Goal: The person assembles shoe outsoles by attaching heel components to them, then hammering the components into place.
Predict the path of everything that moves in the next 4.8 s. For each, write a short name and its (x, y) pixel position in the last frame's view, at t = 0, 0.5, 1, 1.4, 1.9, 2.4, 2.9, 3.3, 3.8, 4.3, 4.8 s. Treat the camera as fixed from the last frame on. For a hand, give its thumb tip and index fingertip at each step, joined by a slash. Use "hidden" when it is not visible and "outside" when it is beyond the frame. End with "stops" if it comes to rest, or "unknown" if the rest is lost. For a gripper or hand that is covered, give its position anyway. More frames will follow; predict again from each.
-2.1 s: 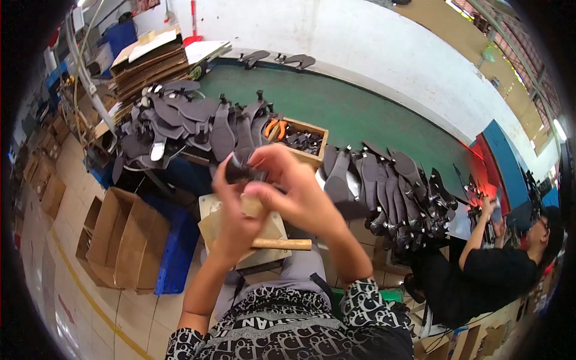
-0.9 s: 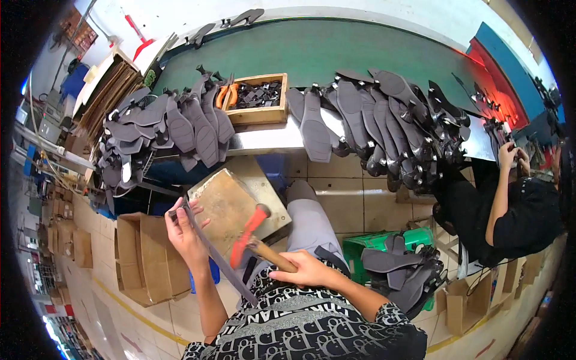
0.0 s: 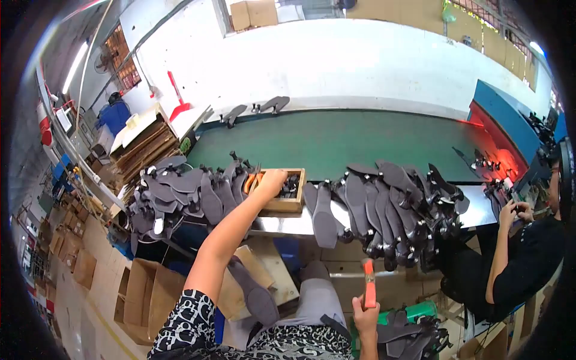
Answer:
red-headed hammer with wooden handle: (368, 290) (360, 249) (318, 224) (278, 258) (275, 256) (279, 247) (243, 234) (241, 234) (233, 242) (252, 250) (273, 230)
dark heeled outsole: (253, 291) (253, 291) (253, 291) (253, 291) (253, 291) (253, 291) (263, 281) (265, 283) (262, 284) stops
small black heel tip: hidden hidden (262, 229) (229, 279) (235, 287) (245, 274) (230, 251) (235, 249) (230, 253) (232, 253) (235, 253)
left hand: (281, 182)/(282, 179) (283, 187)/(280, 181) (259, 240)/(244, 213) (223, 284)/(207, 270) (233, 291)/(224, 280) (240, 281)/(225, 266) (240, 253)/(237, 244) (244, 254)/(239, 250) (238, 257)/(233, 252) (238, 256)/(236, 249) (249, 267)/(211, 242)
right hand: (354, 298)/(356, 302) (344, 260)/(348, 246) (289, 242)/(286, 236) (239, 285)/(238, 276) (241, 283)/(245, 281) (249, 274)/(251, 272) (236, 252)/(237, 246) (237, 248)/(235, 243) (232, 252)/(228, 244) (250, 269)/(247, 256) (255, 256)/(252, 254)

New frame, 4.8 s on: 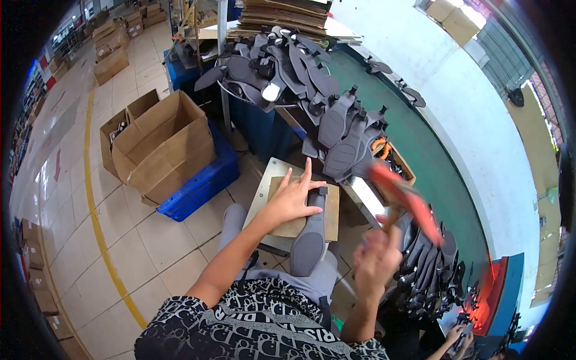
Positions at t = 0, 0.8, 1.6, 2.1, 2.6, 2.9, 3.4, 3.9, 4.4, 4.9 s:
red-headed hammer with wooden handle: (393, 216) (318, 224) (319, 230) stops
dark heeled outsole: (310, 236) (304, 313) (308, 348) outside outside outside (318, 311) outside (341, 354) hidden
small black heel tip: (322, 190) (327, 273) (343, 317) (342, 329) (345, 336) (343, 336) hidden hidden hidden hidden
left hand: (320, 212)/(310, 159) (324, 289)/(312, 290) (328, 329)/(332, 334) (323, 341)/(326, 338) (326, 347)/(323, 346) (320, 349)/(317, 348) (387, 290)/(389, 280) outside outside (364, 332)/(371, 337)
right hand: (378, 230)/(371, 223) (330, 242)/(333, 224) (343, 333)/(340, 307) (343, 339)/(337, 317) (342, 344)/(339, 327) (341, 343)/(336, 326) (359, 308)/(363, 297) outside (375, 347)/(374, 353) (359, 329)/(367, 330)

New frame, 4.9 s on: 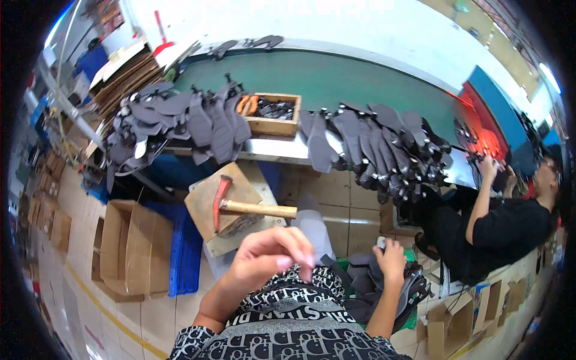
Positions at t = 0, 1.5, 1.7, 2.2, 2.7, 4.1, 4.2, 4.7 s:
dark heeled outsole: hidden hidden hidden hidden hidden (402, 279) (409, 279) (405, 301)
dark heeled outsole: hidden (372, 249) (372, 249) (372, 249) (374, 238) (404, 244) (404, 243) (410, 277)
left hand: (287, 262)/(299, 262) (354, 245)/(354, 250) (346, 240)/(344, 240) (358, 247)/(358, 241) (362, 226)/(363, 225) (372, 251)/(382, 237) (374, 247)/(381, 233) (374, 289)/(376, 290)
right hand: (378, 247)/(387, 242) (369, 277)/(373, 268) (367, 275)/(371, 266) (369, 282)/(374, 272) (371, 269)/(378, 260) (391, 268)/(403, 257) (396, 273)/(410, 262) (407, 307)/(420, 305)

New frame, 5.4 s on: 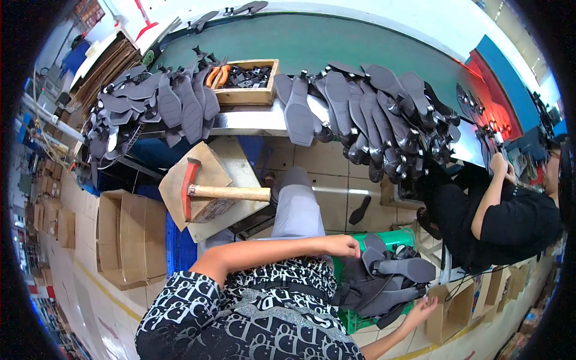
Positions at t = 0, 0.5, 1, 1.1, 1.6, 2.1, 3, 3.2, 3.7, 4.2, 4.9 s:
red-headed hammer with wooden handle: (216, 192) (216, 192) (216, 192) (216, 192) (216, 192) (216, 192) (216, 192) (218, 189) (325, 198) (342, 193) (264, 133)
dark heeled outsole: hidden hidden hidden hidden hidden hidden (254, 233) (195, 219) (203, 194) stops
left hand: (354, 257)/(357, 258) (252, 255)/(262, 249) (202, 320)/(202, 317) (197, 320)/(197, 318) (177, 306)/(179, 301) (156, 269)/(157, 267) (227, 216)/(234, 189) (176, 210)/(172, 196) (180, 175)/(165, 157) (251, 81)/(249, 79) (207, 150)/(211, 147)
right hand: (427, 298)/(436, 297) (311, 220)/(305, 210) (268, 177)/(269, 173) (265, 178)/(265, 172) (281, 169)/(284, 164) (288, 169)/(291, 166) (236, 185)/(221, 157) (238, 203)/(237, 175) (303, 196)/(309, 209) (324, 195)/(328, 203) (226, 157)/(228, 138)

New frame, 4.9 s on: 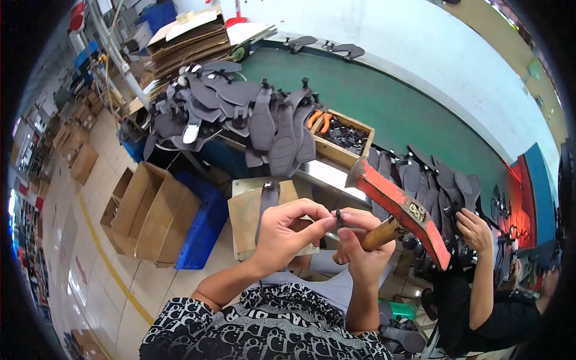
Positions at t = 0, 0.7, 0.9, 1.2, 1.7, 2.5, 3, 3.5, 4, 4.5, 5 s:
red-headed hammer with wooden handle: (383, 232) (289, 180) (283, 186) (270, 204) (292, 204) (337, 228) (278, 214) (278, 233) stops
dark heeled outsole: (268, 207) (271, 237) (276, 244) (279, 249) (275, 246) (281, 243) (275, 296) (278, 326) (274, 345) (269, 339) (284, 331)
small black heel tip: (339, 219) (274, 191) (273, 198) (273, 199) (272, 201) (275, 198) (280, 258) (306, 300) (319, 333) hidden hidden
left hand: (328, 223)/(329, 219) (278, 200)/(274, 184) (275, 206)/(272, 194) (269, 211)/(266, 199) (276, 210)/(273, 200) (279, 216)/(265, 182) (278, 271)/(273, 267) (297, 317)/(307, 317) (300, 345)/(305, 344) (281, 343)/(288, 341) (305, 313)/(306, 312)
right hand: (338, 233)/(345, 217) (282, 195)/(282, 188) (279, 199)/(278, 191) (279, 210)/(271, 199) (295, 223)/(293, 206) (301, 241)/(305, 223) (294, 232)/(287, 212) (305, 309)/(296, 289) (315, 342)/(313, 322) (298, 341)/(302, 327) (318, 319)/(317, 303)

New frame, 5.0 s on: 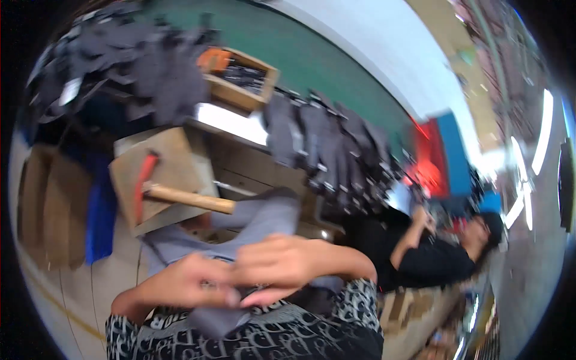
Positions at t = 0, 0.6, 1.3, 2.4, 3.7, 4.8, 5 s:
red-headed hammer with wooden handle: (173, 194) (173, 194) (173, 194) hidden (300, 222) (330, 194) (313, 195)
dark heeled outsole: (219, 317) (170, 72) (182, 79) stops
dark heeled outsole: (281, 130) (281, 130) (287, 131) (160, 215) (184, 199) stops
small black heel tip: hidden hidden hidden hidden hidden (294, 175) (266, 196)
left hand: (233, 291)/(233, 287) (158, 71)/(156, 59) (197, 137)/(198, 116) (147, 148)/(154, 131) (201, 105)/(198, 97) (284, 181)/(305, 157) (255, 202)/(269, 188)
right hand: (250, 297)/(244, 277) (306, 198)/(300, 198) (274, 134)/(291, 133) (201, 221)/(200, 207) (279, 212)/(280, 226) (300, 197)/(295, 178) (270, 199)/(270, 184)

